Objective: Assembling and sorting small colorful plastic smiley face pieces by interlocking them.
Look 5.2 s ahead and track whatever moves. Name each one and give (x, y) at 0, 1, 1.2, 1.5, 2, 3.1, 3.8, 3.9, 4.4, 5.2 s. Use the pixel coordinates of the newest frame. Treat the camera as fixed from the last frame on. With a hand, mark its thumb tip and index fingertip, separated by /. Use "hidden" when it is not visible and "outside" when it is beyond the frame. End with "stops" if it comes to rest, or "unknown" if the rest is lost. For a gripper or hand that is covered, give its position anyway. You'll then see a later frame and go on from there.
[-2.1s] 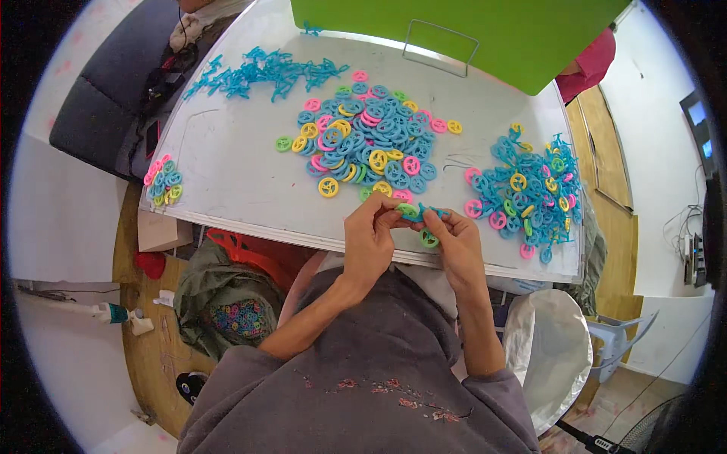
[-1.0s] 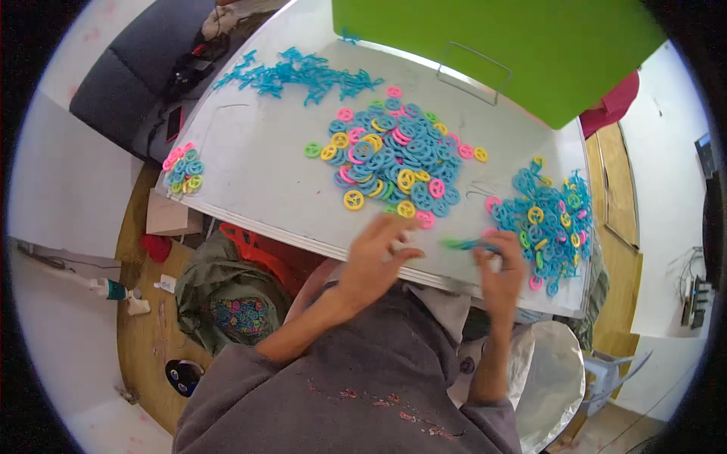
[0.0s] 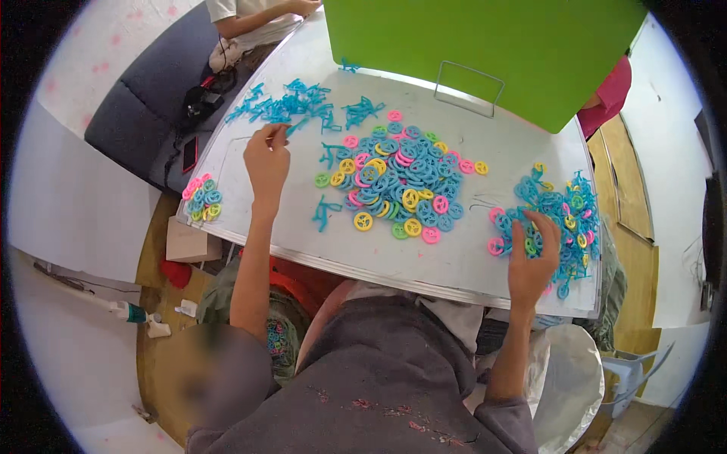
blue plastic bicycle frame: (293, 128) (454, 249) (464, 256) (474, 256) (472, 266) (467, 261) (475, 263) (472, 259) (488, 253) (481, 281)
blue plastic wheel: (444, 222) (444, 222) (444, 222) (444, 222) (444, 222) (444, 222) (444, 222) (444, 222) (449, 242) (457, 276)
left hand: (283, 132)/(287, 127) (439, 266)/(443, 247) (449, 273)/(452, 258) (452, 268)/(457, 254) (451, 270)/(458, 258) (434, 255)/(435, 239) (431, 227)/(432, 205) (429, 228)/(431, 209) (445, 227)/(453, 216) (458, 277)/(458, 267)
right hand: (522, 226)/(532, 214) (446, 268)/(464, 237) (465, 259)/(475, 242) (479, 264)/(487, 243) (467, 271)/(474, 260) (466, 264)/(467, 251) (470, 262)/(468, 251) (469, 260)/(470, 250) (479, 255)/(485, 249) (467, 282)/(475, 276)

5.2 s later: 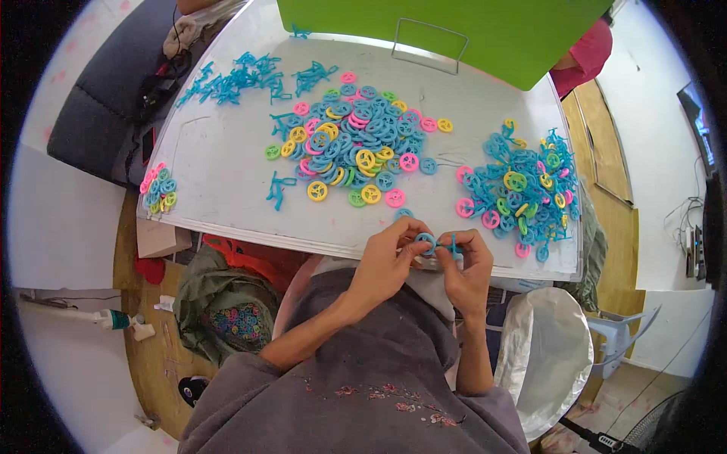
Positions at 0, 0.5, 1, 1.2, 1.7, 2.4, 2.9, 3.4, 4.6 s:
blue plastic bicycle frame: (452, 247) (448, 249) (431, 229) (425, 236) (418, 235) (432, 230) (439, 244) (443, 245) (428, 255)
blue plastic wheel: (425, 243) (420, 243) (410, 221) (411, 229) (412, 224) (422, 228) (430, 240) (431, 241) (417, 254)
left hand: (426, 244)/(426, 233) (421, 243)/(419, 238) (412, 227)/(415, 214) (405, 225)/(411, 212) (399, 221)/(405, 210) (413, 227)/(416, 222) (416, 244)/(425, 239) (387, 190)/(387, 165) (410, 252)/(416, 242)
right hand: (437, 249)/(445, 242) (434, 249)/(441, 244) (432, 237)/(438, 215) (429, 235)/(431, 225) (417, 229)/(420, 224) (428, 236)/(432, 227) (433, 248)/(441, 240) (440, 249)/(446, 244) (437, 259)/(436, 261)

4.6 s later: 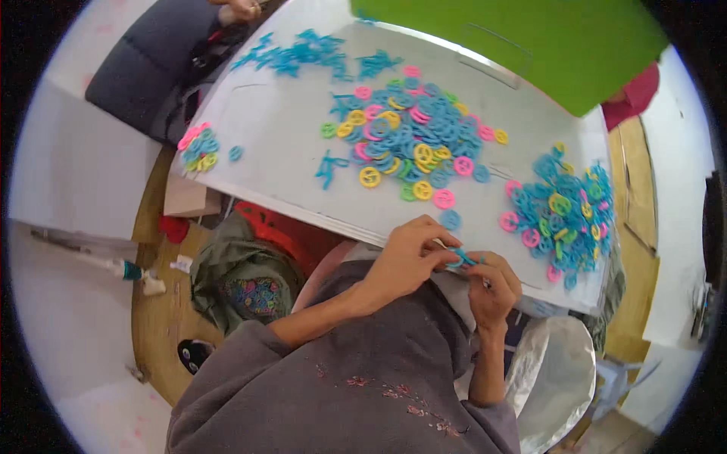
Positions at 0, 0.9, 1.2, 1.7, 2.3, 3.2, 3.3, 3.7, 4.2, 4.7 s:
blue plastic bicycle frame: (465, 260) (457, 249) (468, 246) (444, 244) (481, 240) (481, 244) (484, 239) (480, 240) (479, 244) (477, 246)
blue plastic wheel: (450, 220) (450, 220) (450, 220) (450, 220) (450, 220) (450, 220) (450, 217) (462, 229) stops
blue plastic wheel: (454, 257) (447, 252) (459, 250) (471, 239) (484, 227) (493, 248) (497, 242) (495, 245) (492, 248) (490, 249)
left hand: (448, 254)/(455, 244) (443, 238)/(445, 236) (449, 243)/(449, 239) (435, 247)/(438, 236) (384, 290)/(385, 282) (443, 228)/(449, 208) (443, 223)/(452, 203) (457, 223)/(455, 216) (458, 219)/(456, 213) (458, 220)/(454, 218)
right hand: (471, 265)/(472, 267) (466, 258)/(466, 255) (474, 250)/(473, 234) (455, 247)/(451, 231) (481, 237)/(483, 225) (478, 251)/(483, 239) (482, 246)/(488, 236) (485, 244)/(489, 235) (485, 248)/(486, 238) (481, 250)/(484, 240)

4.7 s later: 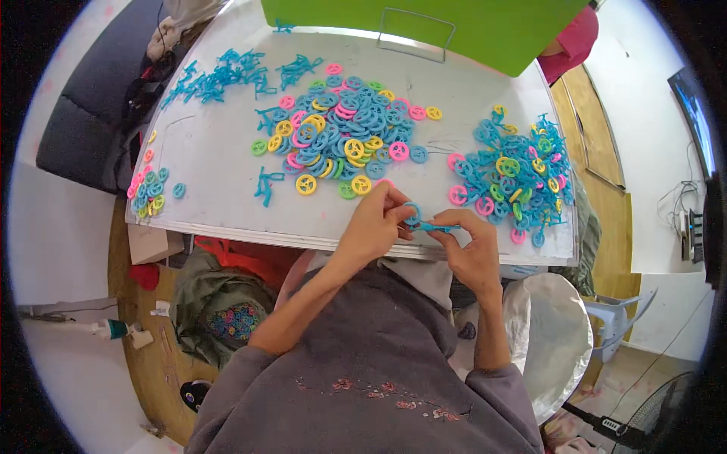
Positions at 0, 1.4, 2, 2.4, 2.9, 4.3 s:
blue plastic bicycle frame: (432, 228) (436, 224) (537, 200) hidden hidden hidden
blue plastic bicycle frame: (267, 184) (267, 184) (267, 184) (247, 183) (301, 204) (416, 202)
yellow plastic wheel: (361, 185) (361, 185) (361, 185) (361, 185) (361, 185) (387, 200)
left hand: (407, 207)/(403, 206) (403, 220)/(410, 209) (350, 200)/(342, 184) (241, 193)/(233, 177) (277, 212)/(278, 195) (385, 198)/(386, 193)
right hand: (437, 232)/(437, 221) (443, 225)/(442, 217) (533, 210)/(541, 199) (550, 198)/(556, 193) (403, 232)/(410, 203) (400, 206)/(402, 196)

